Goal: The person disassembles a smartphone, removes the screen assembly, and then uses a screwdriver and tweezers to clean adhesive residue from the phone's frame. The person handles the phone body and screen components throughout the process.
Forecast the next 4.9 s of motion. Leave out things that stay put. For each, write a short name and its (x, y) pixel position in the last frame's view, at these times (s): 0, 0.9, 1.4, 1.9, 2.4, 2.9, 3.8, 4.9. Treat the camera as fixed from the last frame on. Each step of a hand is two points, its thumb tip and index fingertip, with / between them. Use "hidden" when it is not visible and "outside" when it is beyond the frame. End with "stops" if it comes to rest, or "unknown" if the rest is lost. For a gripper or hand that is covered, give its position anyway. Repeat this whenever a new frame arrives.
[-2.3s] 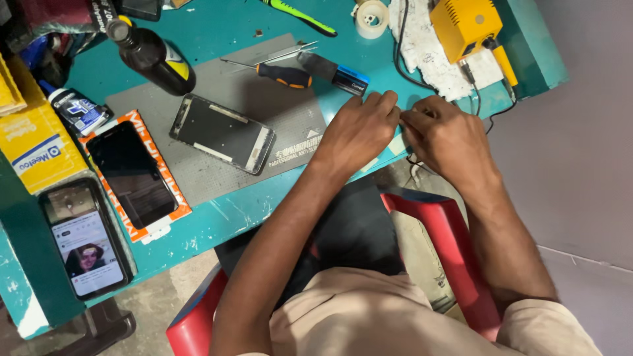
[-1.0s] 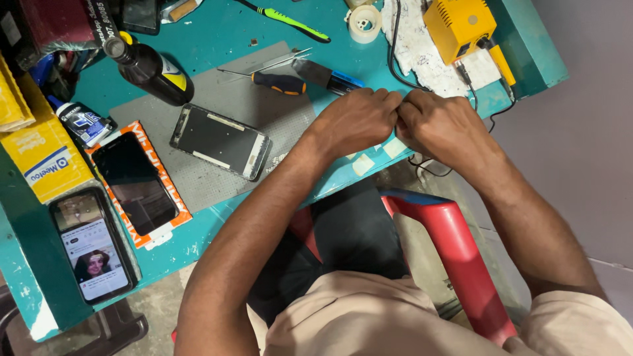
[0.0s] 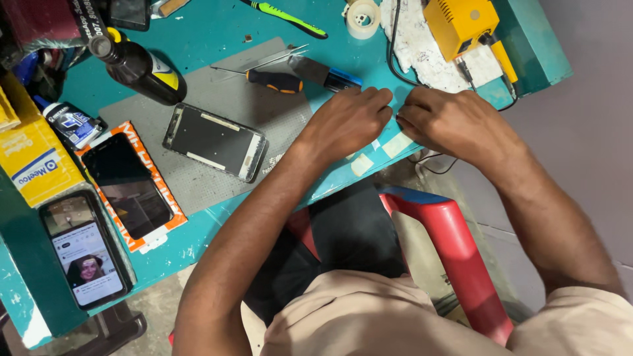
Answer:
smartphone body without screen: (215, 142) (215, 142) (236, 151) (173, 135) (220, 151) (235, 146) (223, 128) (223, 128)
yellow-handled soldering iron: (501, 57) (501, 57) (501, 57) (501, 57) (501, 57) (501, 57) (501, 57) (500, 70)
thin metal blade: hidden (389, 132) (395, 157) (410, 143) (398, 146) (413, 139) hidden hidden
left hand: (378, 122)/(376, 119) (346, 144)/(359, 116) (204, 166)/(238, 126) (156, 156)/(177, 101) (188, 146)/(234, 131) (246, 177)/(223, 129) (455, 130)/(452, 111) (528, 75)/(513, 108)
right hand: (406, 126)/(406, 114) (397, 136)/(399, 130) (399, 165)/(401, 168) (414, 151)/(416, 156) (405, 155)/(406, 151) (418, 148)/(418, 147) (613, 179)/(597, 176) unknown

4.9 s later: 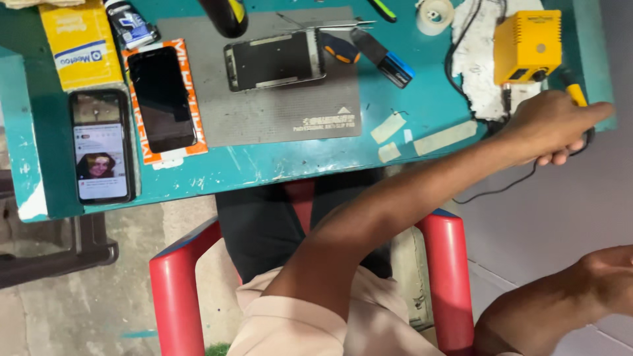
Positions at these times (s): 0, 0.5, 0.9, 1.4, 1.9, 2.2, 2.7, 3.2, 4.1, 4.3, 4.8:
yellow-handled soldering iron: (576, 95) (606, 88) (474, 179) (309, 196) (310, 186) (308, 185) (311, 186) (313, 191) (311, 191) (314, 193) (315, 194)
thin metal blade: hidden hidden hidden hidden (324, 141) (316, 143) (318, 125) (315, 125) (312, 143) (316, 138) (316, 128)
left hand: (602, 110)/(569, 141) (632, 116)/(623, 137) (465, 214)/(470, 199) (321, 205)/(317, 203) (315, 199)/(326, 194) (316, 196)/(327, 194) (317, 198)/(323, 201) (326, 205)/(313, 203) (326, 205)/(310, 204) (329, 210)/(314, 201) (331, 212)/(313, 202)

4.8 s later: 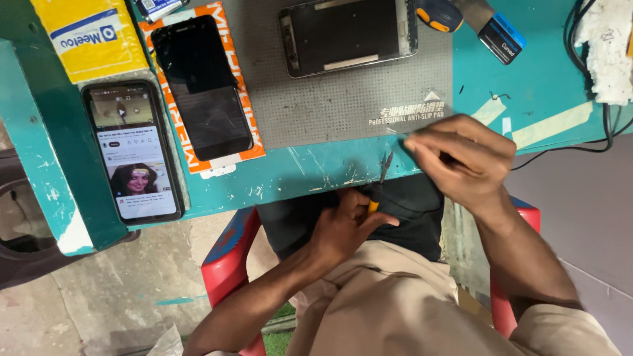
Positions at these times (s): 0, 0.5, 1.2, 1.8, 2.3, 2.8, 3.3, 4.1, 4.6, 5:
thin metal blade: (398, 134) (400, 131) (404, 146) (398, 138) (394, 135) (389, 136) (383, 153) (385, 154) (385, 162) (388, 149)
left hand: (388, 219)/(363, 205) (389, 219)/(363, 205) (379, 210)/(377, 209) (375, 208)/(389, 212) (374, 206)/(386, 215) (372, 211)/(385, 223) (372, 215)/(382, 223) (372, 213)/(381, 221) (373, 215)/(379, 218) (377, 218)/(372, 221)
right hand: (407, 144)/(412, 135) (411, 144)/(415, 136) (416, 148)/(421, 140) (404, 141)/(406, 134) (402, 140)/(402, 134) (401, 144)/(401, 136) (396, 156)/(397, 148) (399, 156)/(397, 149) (400, 158)/(400, 150) (400, 155)/(402, 148)

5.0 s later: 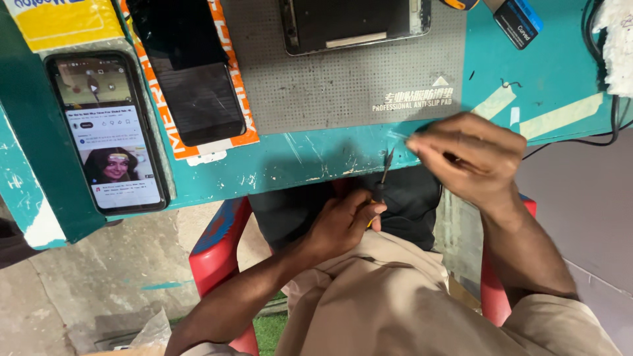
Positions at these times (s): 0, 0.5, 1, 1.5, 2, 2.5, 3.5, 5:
yellow-handled soldering iron: (377, 198) (375, 197) (374, 200) (376, 200) (374, 202) (375, 202) (376, 201) (376, 214)
thin metal blade: (400, 136) (395, 133) (396, 154) (401, 145) (397, 157) (415, 138) (444, 138) (443, 145)
left hand: (380, 208)/(374, 211) (383, 210)/(366, 204) (381, 209)/(365, 205) (384, 213)/(367, 208) (382, 212)/(365, 205) (386, 214)/(367, 210) (386, 214)/(371, 211) (379, 228)/(367, 217)
right hand: (412, 144)/(415, 136) (408, 143)/(412, 137) (410, 153)/(414, 145) (417, 147)/(416, 141) (411, 151)/(413, 146) (424, 141)/(433, 136) (453, 138)/(461, 133) (461, 144)/(463, 139)

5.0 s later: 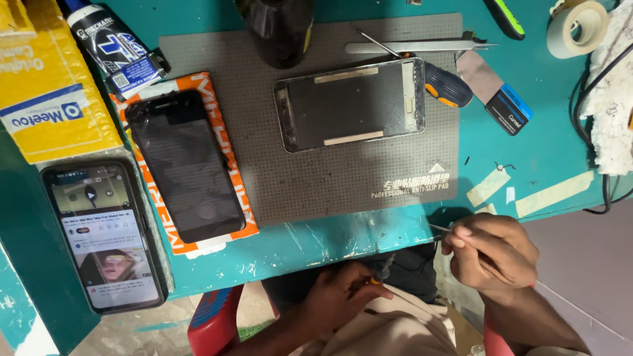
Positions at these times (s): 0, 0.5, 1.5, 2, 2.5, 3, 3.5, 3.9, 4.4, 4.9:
right hand: (458, 227)/(460, 226) (457, 225)/(459, 224) (460, 225)/(464, 222) (460, 224)/(463, 220) (457, 222)/(463, 216) (452, 221)/(459, 216) (449, 222)/(456, 218) stops

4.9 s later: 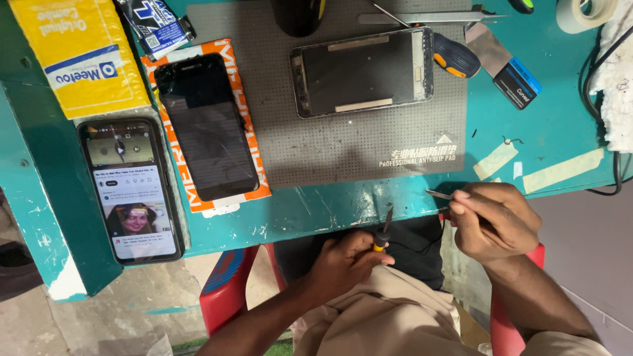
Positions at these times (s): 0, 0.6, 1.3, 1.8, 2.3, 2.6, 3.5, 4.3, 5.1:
thin metal blade: (440, 196) (439, 196) (439, 195) (438, 195) (440, 195) (439, 195) (439, 194) (435, 201) (417, 211)
right hand: (453, 197)/(461, 191) (453, 198)/(462, 190) (453, 197)/(461, 191) (452, 197)/(460, 191) (453, 197)/(459, 191) (454, 196)/(461, 190) (448, 196)/(461, 191) (452, 190)/(454, 192) (425, 203)/(434, 201)

